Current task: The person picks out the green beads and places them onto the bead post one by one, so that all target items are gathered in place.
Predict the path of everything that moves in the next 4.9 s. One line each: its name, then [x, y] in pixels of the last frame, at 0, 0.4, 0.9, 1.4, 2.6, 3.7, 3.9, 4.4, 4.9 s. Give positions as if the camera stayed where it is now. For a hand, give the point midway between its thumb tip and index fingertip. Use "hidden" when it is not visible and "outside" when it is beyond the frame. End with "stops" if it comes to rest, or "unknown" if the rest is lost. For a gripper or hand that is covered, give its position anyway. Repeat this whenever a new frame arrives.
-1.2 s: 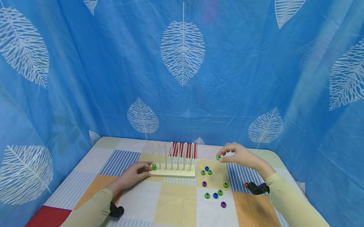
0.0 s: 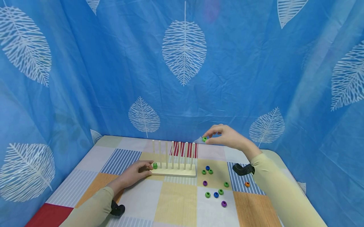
green bead: [205, 139] [197, 139] [189, 138] [181, 140] [164, 137] [154, 137] [153, 138] stops
right hand: [207, 140] [199, 140] [190, 139] [183, 140] [166, 139] [155, 139] stops

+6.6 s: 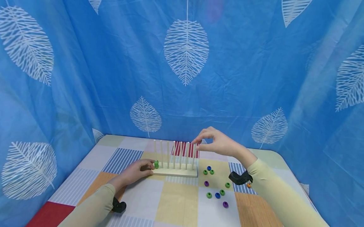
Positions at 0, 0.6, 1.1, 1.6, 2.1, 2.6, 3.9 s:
right hand: [196, 146] [209, 166] [222, 178] [228, 182] [230, 182] [231, 183] [229, 186]

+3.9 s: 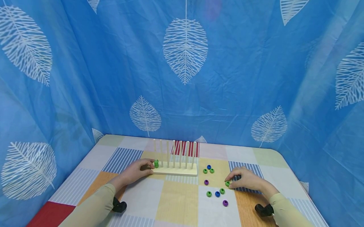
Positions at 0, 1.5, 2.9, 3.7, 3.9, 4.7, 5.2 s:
green bead: [227, 183] [228, 178] [222, 147] [207, 140] [204, 140] [187, 137] [180, 137]
right hand: [229, 184] [230, 179] [224, 148] [209, 142] [205, 141] [189, 138] [182, 138]

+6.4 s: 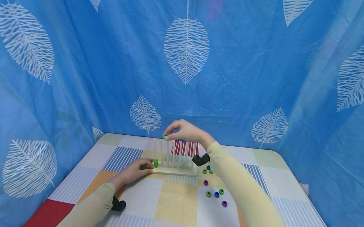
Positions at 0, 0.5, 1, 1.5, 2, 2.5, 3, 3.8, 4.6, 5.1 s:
green bead: [165, 136] [162, 136] [158, 138] [156, 137] [154, 137] [154, 138] [154, 145] [156, 159] stops
right hand: [166, 138] [163, 138] [159, 138] [157, 138] [155, 138] [155, 139] [155, 139] [166, 129] [194, 132] [203, 148]

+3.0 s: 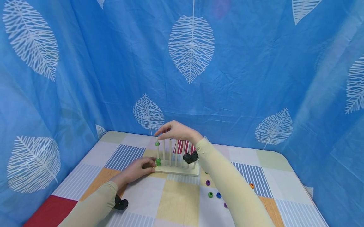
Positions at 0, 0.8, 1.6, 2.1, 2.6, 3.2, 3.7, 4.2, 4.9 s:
green bead: [157, 144] [158, 158] stops
right hand: [158, 138] [170, 129] [198, 131] [207, 148] [211, 167] [216, 171] [216, 172] [215, 172] [217, 174]

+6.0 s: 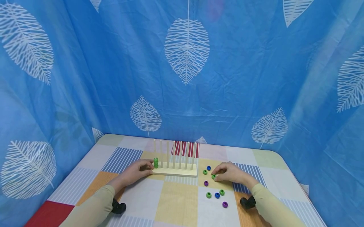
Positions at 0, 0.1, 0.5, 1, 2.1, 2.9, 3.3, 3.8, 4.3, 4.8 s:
green bead: [214, 177] [214, 177] [214, 176] [213, 177] [213, 155] [197, 138] [190, 137] [181, 136] [173, 136] [165, 137]
right hand: [215, 178] [215, 177] [215, 177] [215, 178] [215, 156] [198, 140] [192, 138] [182, 138] [174, 139] [166, 139]

